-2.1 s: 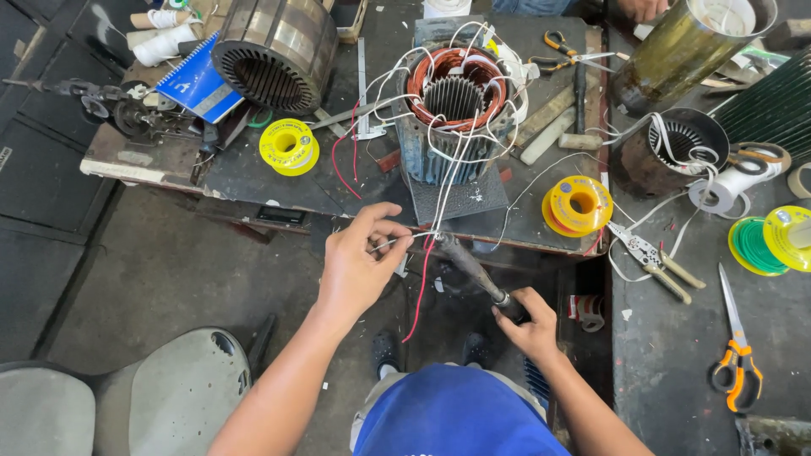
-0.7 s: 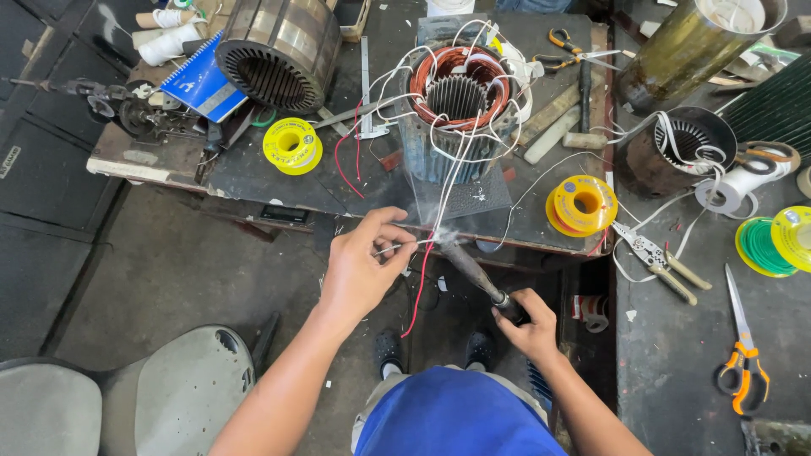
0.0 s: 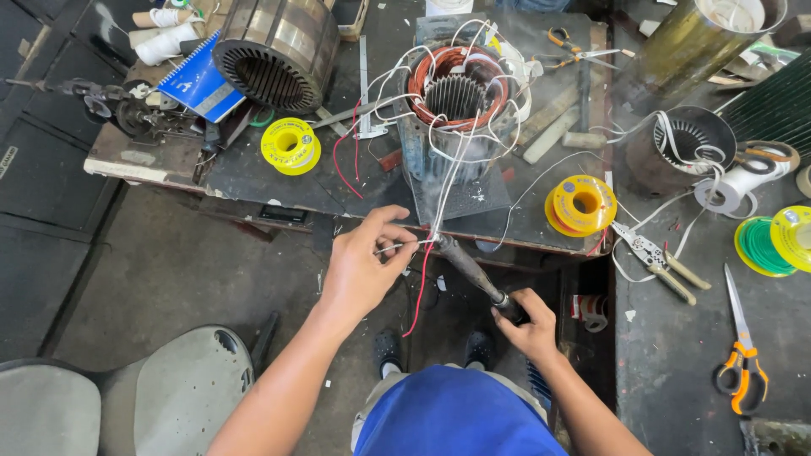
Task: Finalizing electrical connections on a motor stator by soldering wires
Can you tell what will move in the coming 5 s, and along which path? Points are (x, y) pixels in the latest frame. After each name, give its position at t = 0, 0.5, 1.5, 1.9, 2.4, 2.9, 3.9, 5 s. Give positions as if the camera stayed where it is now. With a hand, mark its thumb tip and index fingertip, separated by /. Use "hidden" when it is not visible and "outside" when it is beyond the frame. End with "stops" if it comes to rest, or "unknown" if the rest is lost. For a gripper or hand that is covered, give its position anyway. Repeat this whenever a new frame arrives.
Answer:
large soldering iron: (480, 279) (479, 277) (477, 277) (476, 274) (508, 287) (543, 277) (578, 265) (595, 267)
short piece of solder wire: (403, 244) (404, 244) (386, 250) (400, 284) (410, 281) (396, 262) (340, 166) (405, 214)
square metal turntable plate: (457, 180) (457, 180) (457, 180) (457, 180) (457, 180) (457, 180) (434, 162) (462, 160)
left hand: (410, 248)/(408, 217) (412, 247)/(413, 216) (408, 258)/(405, 238) (419, 285)/(423, 284) (428, 280)/(430, 282) (408, 261)/(409, 254) (357, 165)/(354, 173) (422, 205)/(423, 211)
right hand: (494, 309)/(506, 301) (495, 310)/(506, 301) (495, 311)/(505, 301) (494, 309)/(505, 297) (514, 323)/(527, 314) (537, 325)/(552, 317) (550, 311)/(562, 312) (584, 317)/(594, 314)

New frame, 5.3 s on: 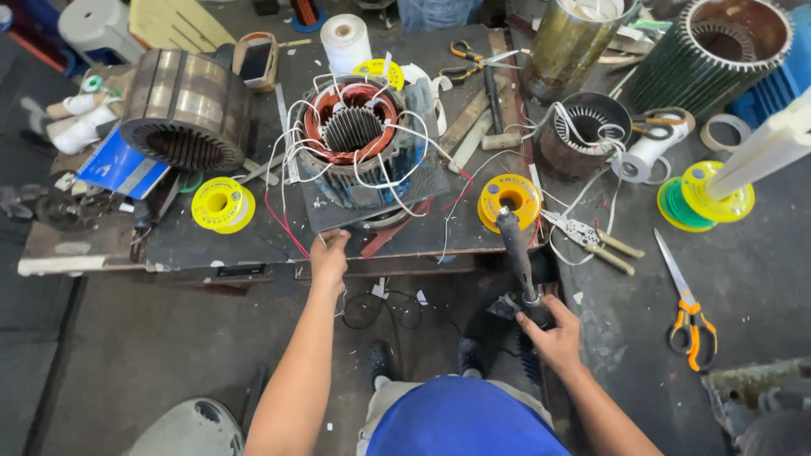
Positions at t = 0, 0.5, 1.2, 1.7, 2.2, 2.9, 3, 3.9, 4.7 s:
large soldering iron: (522, 266) (495, 288) (426, 300) (413, 306) (408, 303) (399, 297) stops
short piece of solder wire: (323, 241) (378, 279) (294, 346) (296, 348) (292, 348) (275, 302) (271, 302) (279, 289) (284, 285)
left hand: (345, 233)/(342, 234) (397, 286)/(402, 270) (309, 340)/(320, 327) (312, 344)/(323, 332) (308, 345)/(318, 332) (266, 309)/(270, 283) (268, 303)/(264, 282) (270, 292)/(272, 277) (277, 288)/(274, 268)
right hand: (517, 314)/(530, 306) (487, 333)/(500, 326) (442, 331)/(449, 321) (431, 332)/(437, 320) (427, 324)/(434, 314) (422, 316)/(429, 305) stops

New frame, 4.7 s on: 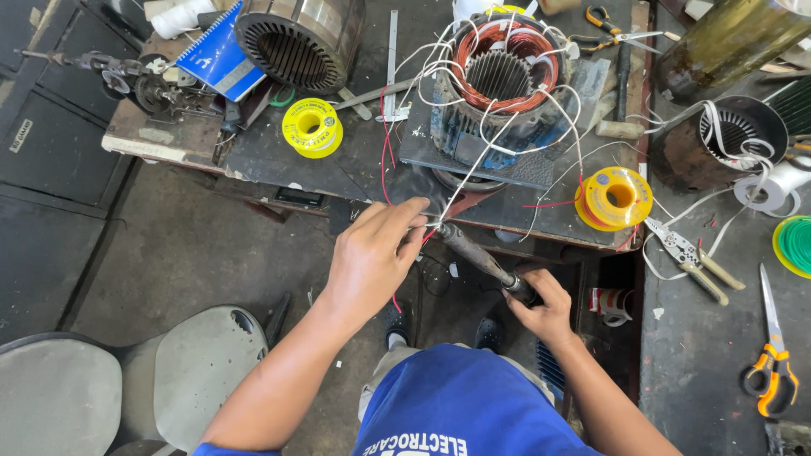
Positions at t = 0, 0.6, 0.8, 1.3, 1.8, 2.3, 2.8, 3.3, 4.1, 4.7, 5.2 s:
large soldering iron: (488, 263) (486, 262) (485, 263) (487, 263) (483, 260) (482, 264) (529, 283) (578, 270) (547, 233) (547, 228) (546, 226)
short piece of solder wire: (428, 225) (427, 224) (424, 227) (386, 225) (394, 248) (394, 252) (408, 251) (368, 302) (530, 122) (553, 119) (552, 125)
left hand: (416, 227)/(427, 206) (416, 225)/(427, 207) (415, 229)/(425, 209) (404, 238)/(404, 217) (411, 258)/(414, 246) (409, 261)/(413, 250) (423, 255)/(425, 248) (373, 284)/(371, 289) (524, 113)/(524, 118) (540, 108)/(541, 113) (540, 112)/(541, 117)
right hand: (506, 289)/(518, 281) (505, 288)/(517, 278) (505, 289)/(516, 279) (505, 289)/(516, 280) (502, 287)/(514, 278) (502, 290)/(515, 281) (536, 317)/(549, 306) (567, 315)/(586, 307) (533, 280)/(552, 277) (537, 266)/(554, 265) (539, 265)/(556, 264)

